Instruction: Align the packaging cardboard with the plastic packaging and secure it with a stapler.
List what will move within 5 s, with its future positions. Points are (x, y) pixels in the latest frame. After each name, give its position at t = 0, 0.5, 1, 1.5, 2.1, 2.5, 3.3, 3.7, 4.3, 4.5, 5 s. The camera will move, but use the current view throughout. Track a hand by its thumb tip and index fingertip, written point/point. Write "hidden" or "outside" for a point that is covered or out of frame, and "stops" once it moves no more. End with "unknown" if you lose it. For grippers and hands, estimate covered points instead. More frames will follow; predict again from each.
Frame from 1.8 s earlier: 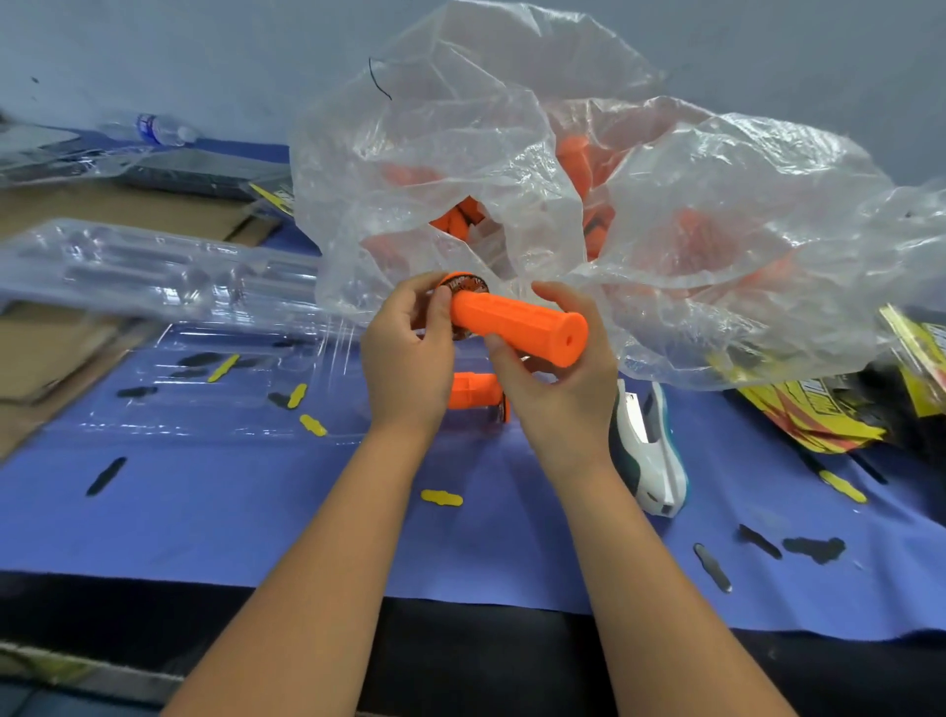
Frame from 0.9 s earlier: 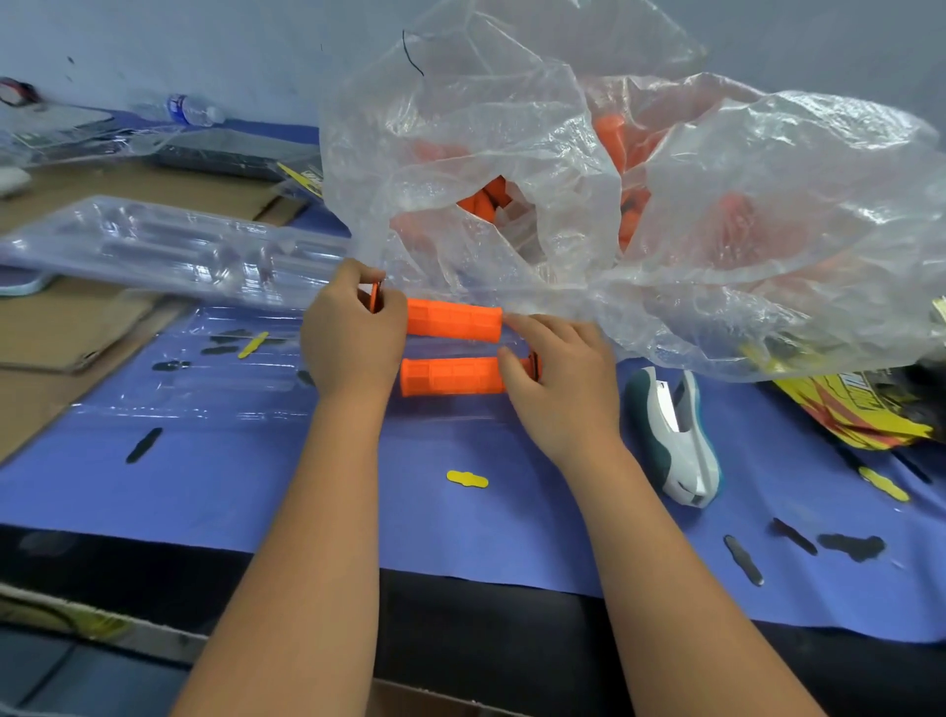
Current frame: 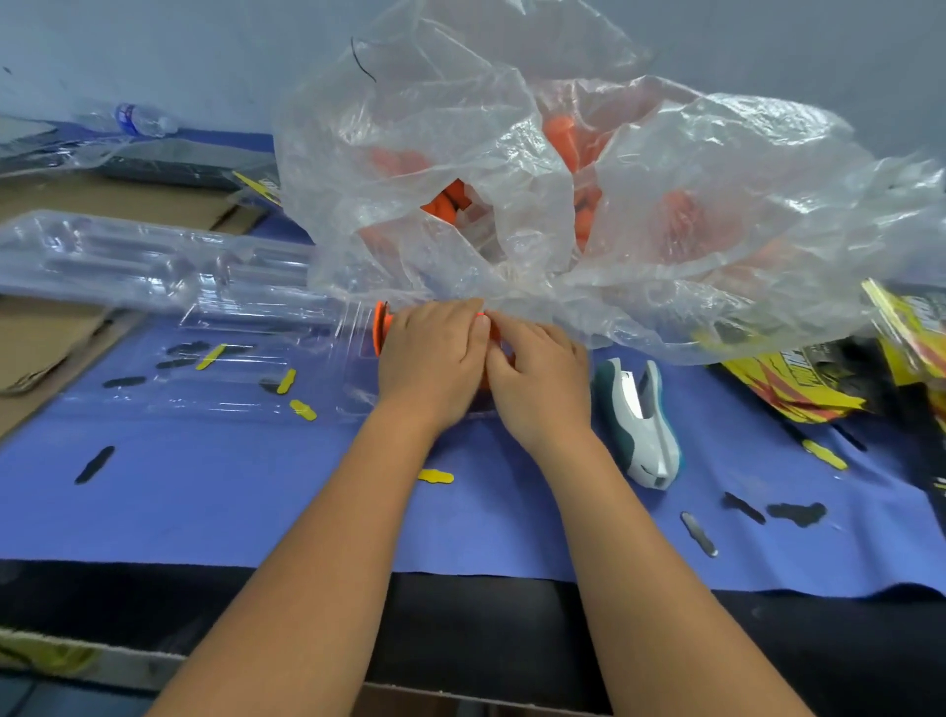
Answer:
yellow and black packaging card: hidden outside outside outside outside outside (854, 423) (709, 411) (587, 352) (617, 351) (648, 339)
packaged pair of orange grips: (909, 318) (909, 318) (909, 318) (909, 318) outside outside outside outside outside stops
left hand: (477, 314)/(482, 312) (569, 316)/(580, 298) (795, 445)/(819, 442) (791, 411)/(791, 397) (808, 448)/(820, 431) (943, 483)/(903, 445) (778, 369)/(855, 363) (638, 355)/(690, 343) (503, 281)/(505, 248) (511, 278)/(545, 256) (575, 301)/(576, 273)
right hand: (496, 338)/(481, 315) (816, 350)/(801, 327) (865, 425)/(886, 424) (841, 372)/(838, 337) (920, 368)/(889, 358) outside outside (915, 304)/(865, 318) (574, 321)/(572, 300) (539, 346)/(562, 282) (599, 300)/(595, 326)

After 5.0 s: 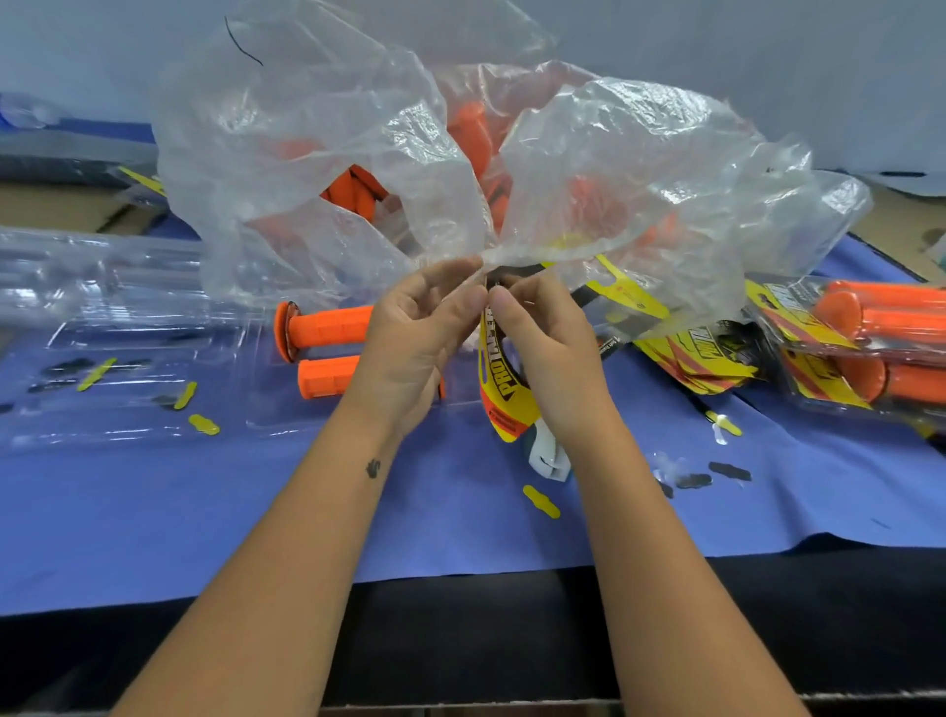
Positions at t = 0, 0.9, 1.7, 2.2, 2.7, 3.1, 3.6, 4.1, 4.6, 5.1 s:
yellow and black packaging card: (540, 325) (493, 330) (468, 326) (449, 315) (466, 303) (489, 322) (479, 340) (411, 240) (382, 297) (366, 316)
yellow and black packaging card: hidden (508, 318) (525, 341) (683, 302) (839, 263) (721, 394) stops
left hand: (475, 291)/(477, 262) (457, 309)/(487, 269) (437, 288)/(408, 237) (387, 272)/(372, 265) (369, 264)/(372, 304) (404, 271)/(385, 313) (438, 281)/(406, 302) (235, 235)/(285, 234) (268, 335)/(287, 328) (244, 284)/(253, 302)
right hand: (494, 289)/(498, 314) (513, 293)/(500, 307) (548, 299)/(536, 304) unknown

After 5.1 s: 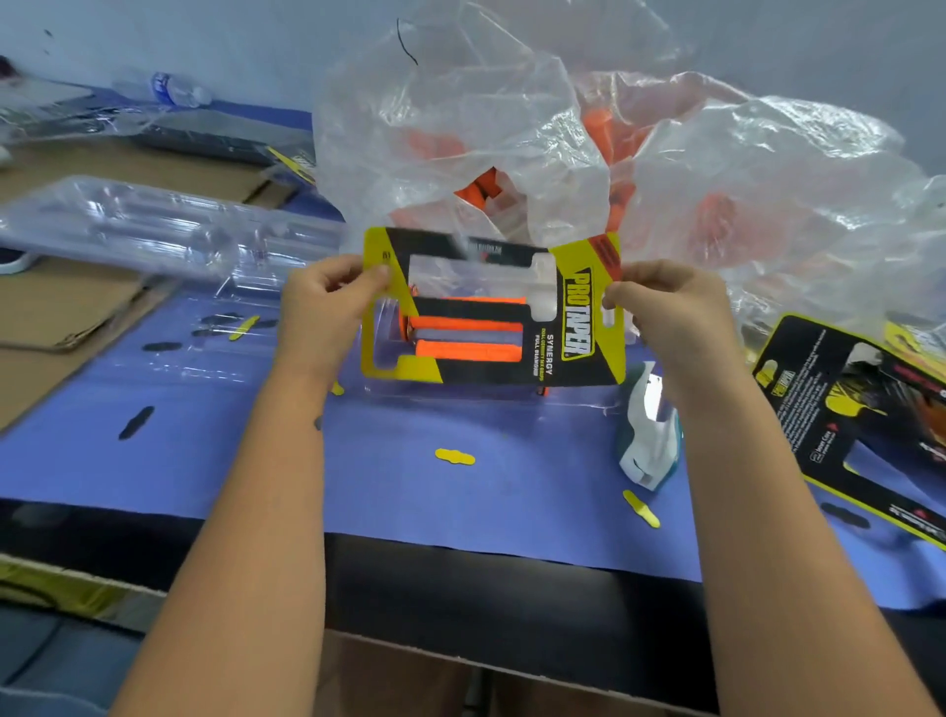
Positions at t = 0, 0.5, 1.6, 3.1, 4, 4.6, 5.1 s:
orange handle grip: (461, 318) (461, 318) (487, 311) (504, 314) (537, 309) (503, 295) (506, 313)
orange handle grip: (473, 353) (473, 353) (496, 365) (509, 359) (528, 358) (508, 259) (435, 284)
clear plastic clamshell package: (488, 387) (488, 387) (514, 343) (524, 346) (562, 341) (551, 237) (476, 281)
yellow and black packaging card: (492, 308) (495, 325) (518, 342) (527, 342) (547, 341) (531, 205) (464, 270)
left hand: (387, 265)/(391, 282) (377, 284)/(398, 315) (487, 377)/(442, 244) (341, 318)/(323, 289) (551, 355)/(551, 315) (452, 264)/(466, 241) (421, 296)/(423, 269)
right hand: (612, 296)/(603, 282) (630, 309)/(601, 309) (588, 320)/(589, 295) (590, 329)/(622, 303) (643, 312)/(634, 317) (610, 274)/(585, 261) (524, 328)/(524, 335)

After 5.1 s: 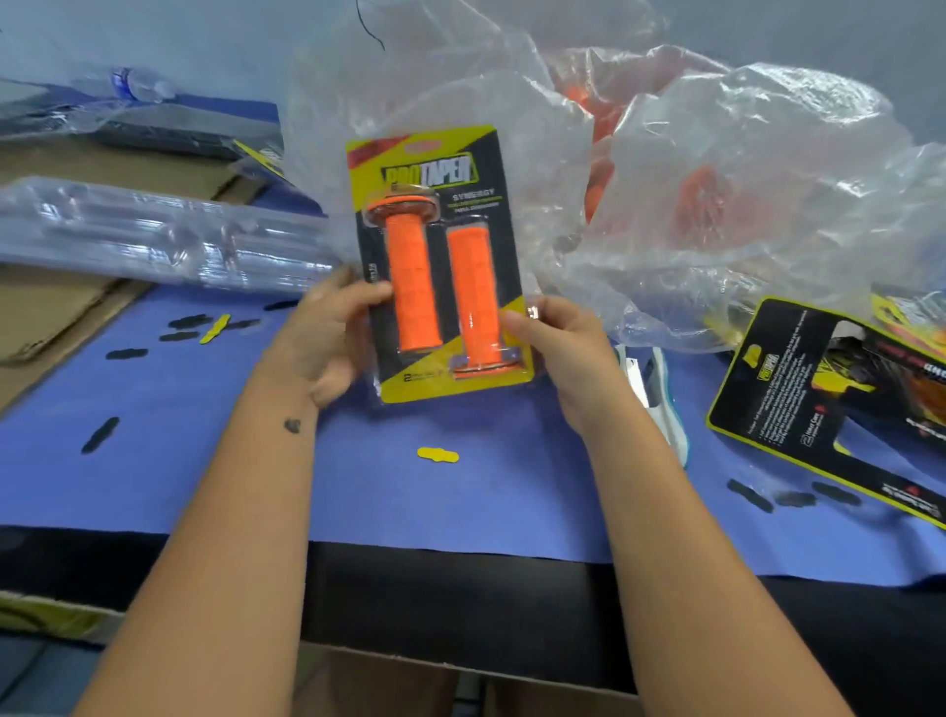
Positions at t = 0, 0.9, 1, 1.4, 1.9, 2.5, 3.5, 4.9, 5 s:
orange handle grip: (477, 300) (493, 266) (497, 258) (503, 268) (494, 270) (476, 263) (455, 260) stops
orange handle grip: (409, 275) (463, 202) (461, 193) (458, 205) (448, 209) (428, 211) (405, 214) (413, 200) (416, 199)
clear plastic clamshell package: (439, 266) (488, 223) (490, 207) (493, 210) (485, 211) (462, 214) (441, 214) (447, 204) (450, 203)
yellow and black packaging card: (439, 259) (490, 219) (491, 202) (494, 204) (486, 205) (464, 208) (442, 208) (448, 198) (451, 198)
white and teal stapler: (655, 402) (655, 402) (655, 402) (655, 402) (679, 422) (529, 361) (560, 315) (538, 324) (541, 329)
left hand: (396, 288)/(397, 260) (450, 267)/(453, 277) (462, 268)/(468, 277) (468, 282)/(481, 287) (460, 281)/(465, 285) (450, 277)/(453, 281) (431, 274)/(433, 276) stops
right hand: (505, 316)/(505, 323) (483, 308)/(484, 316) (492, 305)/(487, 313) (507, 290)/(512, 318) (545, 280)/(568, 298) (529, 406)/(567, 380) (567, 281)/(526, 291) (530, 307)/(516, 292) (527, 310)/(522, 293)

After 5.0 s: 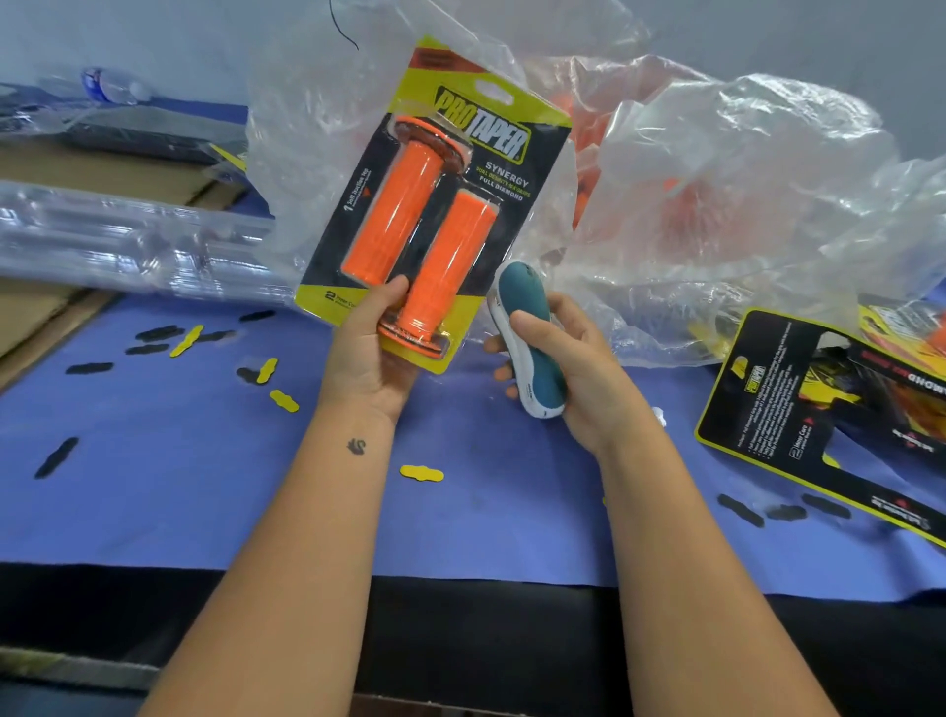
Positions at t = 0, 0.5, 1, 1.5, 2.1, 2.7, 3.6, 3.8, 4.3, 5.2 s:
orange handle grip: (445, 272) (451, 268) (426, 252) (450, 280) (448, 310) (452, 303) (447, 296) (444, 298) (468, 276) (482, 278)
orange handle grip: (398, 205) (405, 199) (368, 191) (412, 204) (437, 232) (437, 234) (430, 233) (427, 236) (453, 223) (489, 244)
clear plastic clamshell package: (433, 210) (440, 202) (413, 190) (451, 209) (461, 255) (462, 257) (457, 260) (453, 262) (473, 249) (506, 264)
yellow and black packaging card: (435, 204) (441, 196) (414, 182) (454, 203) (466, 252) (466, 254) (461, 256) (457, 257) (477, 246) (510, 261)
white and teal stapler: (528, 340) (513, 367) (493, 361) (538, 330) (604, 307) (558, 325) (484, 388) (485, 391) (493, 371) (482, 369)
left hand: (408, 280)/(416, 288) (411, 278)/(414, 280) (392, 274)/(403, 272) (409, 286)/(408, 294) (418, 301)/(412, 306) (419, 292)/(418, 300) (414, 285)/(413, 289) (411, 289)/(407, 292) (367, 262)/(402, 266) (469, 279)/(442, 290)
right hand: (513, 320)/(509, 302) (476, 364)/(481, 339) (459, 380)/(464, 321) (511, 314)/(514, 302) (616, 266)/(586, 275) (538, 288)/(531, 310) (443, 348)/(445, 368) (441, 351)/(446, 372) (466, 315)/(452, 348) (460, 302)/(446, 340)

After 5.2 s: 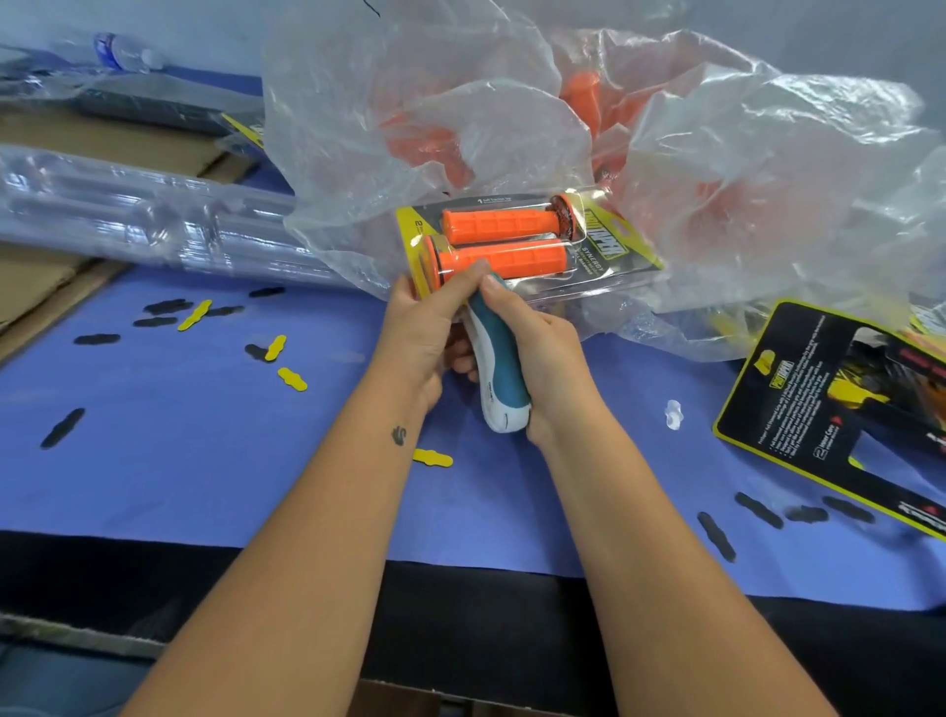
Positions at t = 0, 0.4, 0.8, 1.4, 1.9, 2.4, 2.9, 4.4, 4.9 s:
orange handle grip: (500, 260) (497, 266) (489, 254) (448, 258) (402, 251) (400, 269) (477, 214) (544, 236) (549, 228)
orange handle grip: (508, 225) (506, 229) (502, 223) (472, 234) (452, 242) (474, 284) (525, 272) (542, 269) (543, 259)
clear plastic clamshell package: (525, 247) (521, 253) (515, 247) (490, 255) (447, 260) (450, 337) (483, 287) (518, 262) (519, 254)
yellow and black packaging card: (529, 244) (525, 250) (519, 243) (496, 249) (453, 257) (450, 331) (483, 284) (516, 259) (516, 249)
white and teal stapler: (497, 355) (500, 362) (514, 351) (570, 328) (619, 324) (608, 325) (629, 314) (518, 355) (501, 372)
left hand: (486, 261)/(458, 272) (478, 268)/(457, 275) (419, 248)/(459, 268) (457, 282)/(451, 279) (374, 256)/(398, 247) (362, 274)/(380, 271) (380, 287)/(381, 279) (449, 282)/(449, 282) (437, 257)/(449, 266)
right hand: (476, 284)/(459, 324) (477, 289)/(466, 332) (504, 286)/(466, 326) (594, 268)/(555, 284) (655, 271)/(611, 279) (652, 262)/(612, 246) (674, 262)/(645, 246) (515, 280)/(467, 338) (476, 302)/(451, 366)

